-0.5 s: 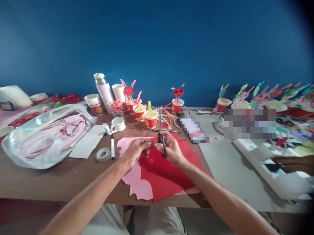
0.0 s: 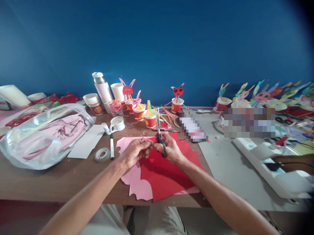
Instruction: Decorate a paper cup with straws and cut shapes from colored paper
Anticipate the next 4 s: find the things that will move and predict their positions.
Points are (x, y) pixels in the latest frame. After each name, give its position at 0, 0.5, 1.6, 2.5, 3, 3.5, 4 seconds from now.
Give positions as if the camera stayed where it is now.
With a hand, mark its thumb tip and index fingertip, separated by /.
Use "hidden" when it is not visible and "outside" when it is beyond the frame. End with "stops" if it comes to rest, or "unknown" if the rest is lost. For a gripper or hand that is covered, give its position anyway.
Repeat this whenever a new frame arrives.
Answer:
left hand: (152, 143)/(152, 145) (154, 146)/(152, 148) (153, 145)/(150, 145) (154, 145)/(154, 146) (147, 141)/(145, 143) (96, 97)/(96, 97) (111, 99)/(110, 99)

